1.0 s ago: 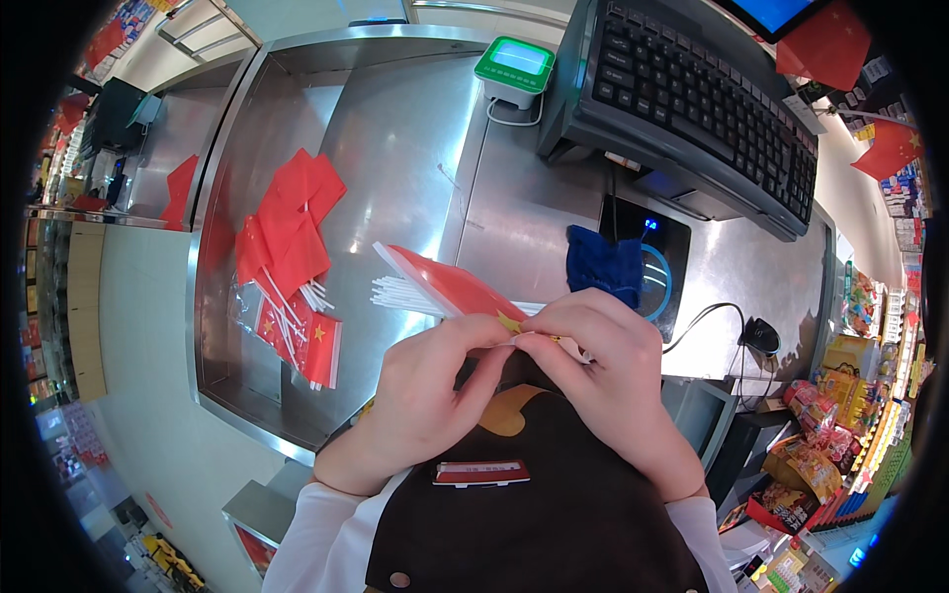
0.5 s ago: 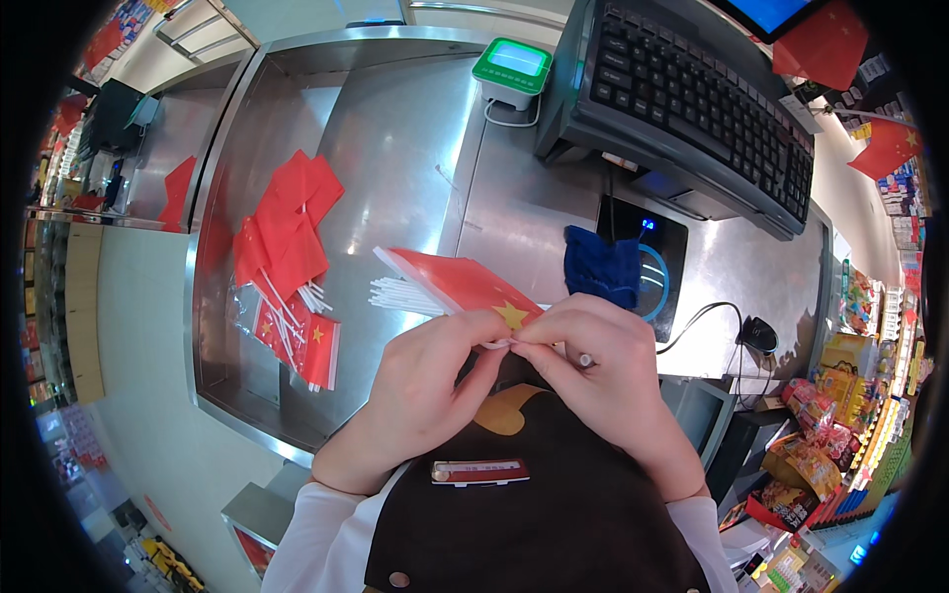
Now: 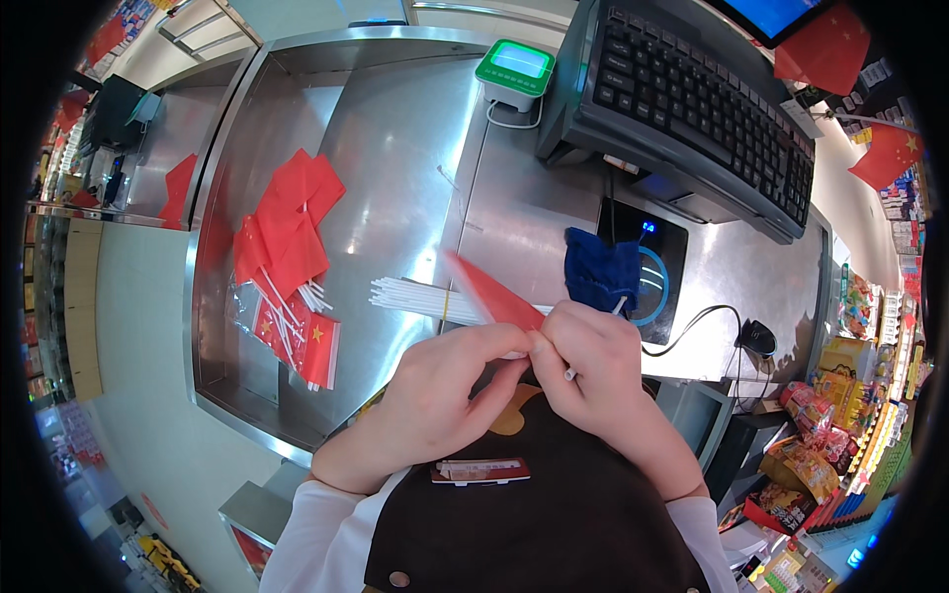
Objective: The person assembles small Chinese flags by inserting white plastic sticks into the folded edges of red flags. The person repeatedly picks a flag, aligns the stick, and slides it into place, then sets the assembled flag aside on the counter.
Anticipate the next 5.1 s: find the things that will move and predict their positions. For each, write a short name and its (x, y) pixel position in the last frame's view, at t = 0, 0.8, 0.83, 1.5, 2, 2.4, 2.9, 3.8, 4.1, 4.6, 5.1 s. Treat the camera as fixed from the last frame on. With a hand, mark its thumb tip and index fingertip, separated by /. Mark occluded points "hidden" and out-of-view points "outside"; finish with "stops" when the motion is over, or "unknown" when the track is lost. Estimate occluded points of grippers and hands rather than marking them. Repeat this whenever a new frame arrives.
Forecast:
small red flag with white hem: (495, 301) (495, 305) (496, 306) (461, 298) (451, 285) (453, 287) (456, 290) (456, 292) (455, 294) (434, 299) (432, 305)
white plastic stick: (596, 339) (670, 342) (673, 343) (628, 347) (590, 350) (584, 353) (576, 356) (562, 354) (550, 335) (557, 332) (562, 330)
left hand: (516, 367)/(519, 339) (509, 371)/(513, 350) (509, 372)/(513, 351) (525, 372)/(535, 359) (517, 358)/(524, 338) (523, 368)/(527, 345) (528, 368)/(531, 344) (525, 370)/(528, 352) (525, 370)/(528, 352) (520, 376)/(529, 360) (523, 379)/(529, 363)
right hand: (527, 340)/(539, 343) (552, 370)/(569, 352) (553, 369)/(572, 352) (601, 361)/(606, 374) (572, 349)/(555, 320) (584, 352)/(582, 340) (564, 363)/(571, 344) (553, 370)/(562, 348) (550, 375)/(561, 354) (545, 377)/(548, 350) (548, 376)/(549, 354)

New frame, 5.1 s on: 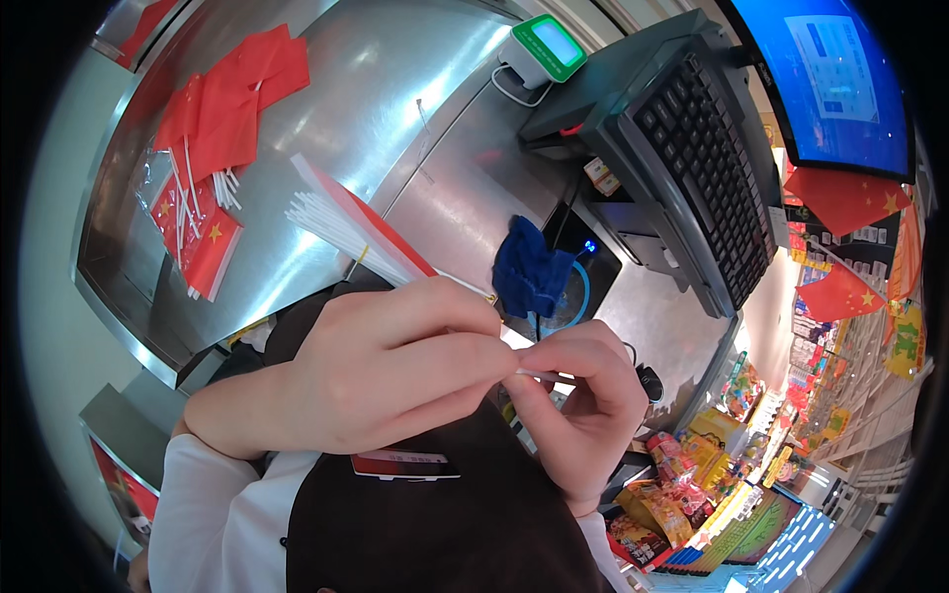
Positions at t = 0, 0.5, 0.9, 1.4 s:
small red flag with white hem: (394, 249) (403, 248) (418, 256) (422, 253)
left hand: (476, 372)/(502, 360) (473, 377)/(500, 368) (478, 382)/(503, 371) (481, 391)/(507, 384)
right hand: (503, 375)/(519, 353) (498, 379)/(512, 359) (497, 384)/(509, 363) (495, 399)/(511, 380)

